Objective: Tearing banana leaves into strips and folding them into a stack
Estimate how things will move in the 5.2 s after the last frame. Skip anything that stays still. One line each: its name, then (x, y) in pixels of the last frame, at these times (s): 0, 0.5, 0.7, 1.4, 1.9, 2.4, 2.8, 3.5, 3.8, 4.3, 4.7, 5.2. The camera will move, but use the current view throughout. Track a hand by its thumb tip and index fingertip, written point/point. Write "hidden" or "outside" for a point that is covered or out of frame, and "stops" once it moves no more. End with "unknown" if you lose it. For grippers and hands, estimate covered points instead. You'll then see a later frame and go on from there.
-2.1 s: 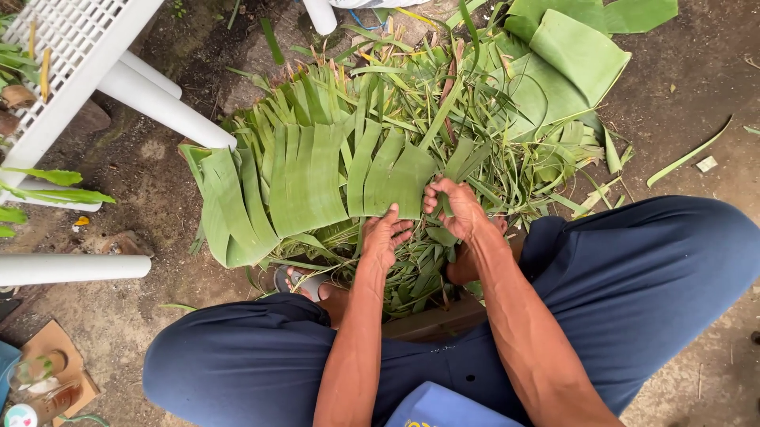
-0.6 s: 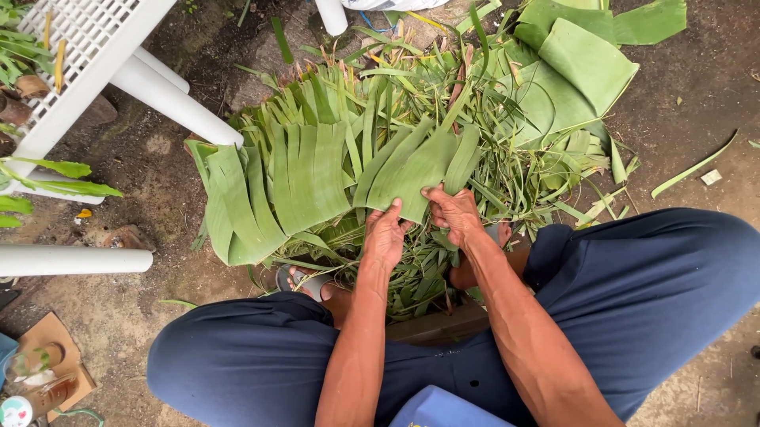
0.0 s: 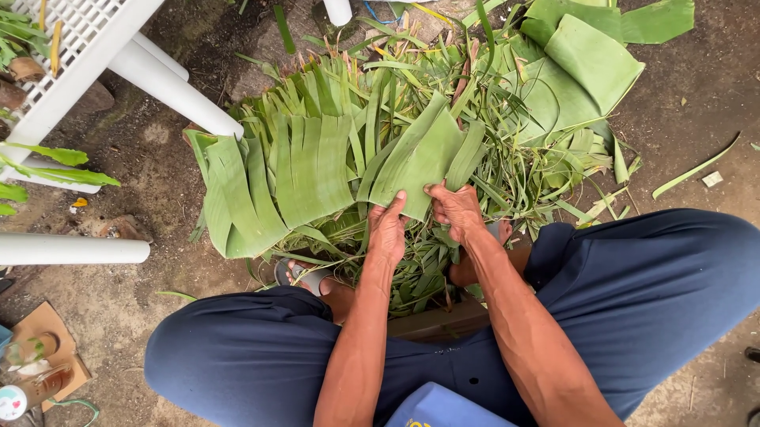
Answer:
bunch of banana leaf strips: (465, 158) (463, 159) (462, 152) (516, 177) (458, 159) (497, 158) (470, 165) (464, 157) (462, 155) (458, 155) (461, 154) (545, 162)
left hand: (402, 194)/(397, 186) (400, 195)/(395, 185) (396, 194)/(392, 184) (372, 192)/(371, 183) (416, 212)/(418, 214) (416, 218)/(419, 219) (415, 213)/(412, 210) (391, 197)/(390, 195) (395, 199)/(393, 195) (397, 199)/(392, 192) (397, 198)/(391, 189) (388, 198)/(383, 187)
right hand: (427, 192)/(435, 192) (424, 190)/(432, 190) (422, 189)/(429, 186) (488, 162)/(470, 176) (418, 180)/(430, 194) (467, 158)/(476, 171) (447, 183)/(440, 183) (421, 189)/(427, 186) (420, 189)/(425, 183) (421, 188)/(423, 182) (417, 185)/(423, 180) (511, 141)/(499, 147)

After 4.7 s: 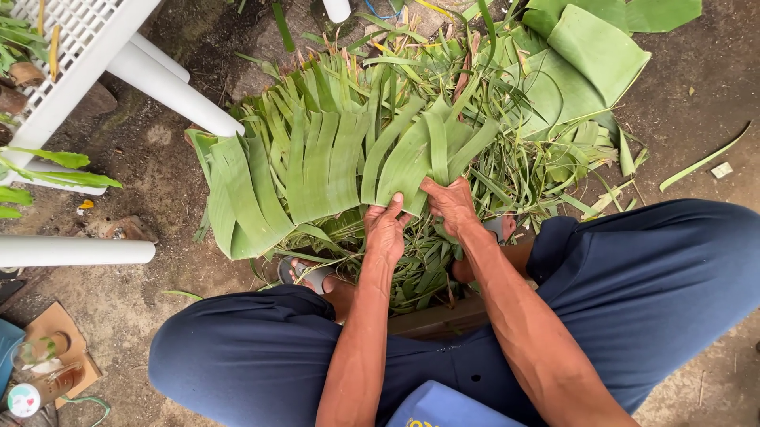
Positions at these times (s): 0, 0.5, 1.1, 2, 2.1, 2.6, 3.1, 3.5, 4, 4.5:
bunch of banana leaf strips: (463, 152) (548, 160) (454, 154) (467, 168) (465, 167) (466, 152) (468, 147) stops
left hand: (399, 197)/(393, 188) (390, 196)/(385, 186) (413, 211)/(418, 209) (379, 183)/(399, 199) (386, 189)/(396, 198) (408, 196)/(403, 204) (396, 192)/(397, 186) stops
right hand: (419, 183)/(425, 179) (514, 138)/(502, 144) (418, 181)/(433, 194) (440, 189)/(438, 187) (435, 194)/(435, 190) (426, 184)/(432, 193) (425, 182)/(434, 183) stops

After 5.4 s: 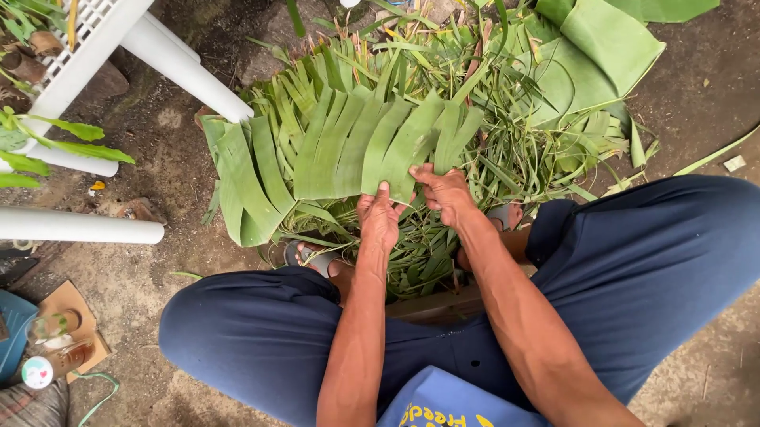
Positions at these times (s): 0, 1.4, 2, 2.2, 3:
bunch of banana leaf strips: (454, 140) (465, 148) (489, 143) (479, 148) (503, 126)
left hand: (384, 183)/(383, 178) (388, 185)/(395, 189) (404, 181)/(403, 182) (407, 183)/(408, 183) (408, 174)/(408, 162)
right hand: (415, 167)/(418, 178) (422, 181)/(431, 187) (465, 160)/(461, 157) (452, 160)/(442, 155) (446, 148)/(459, 152)

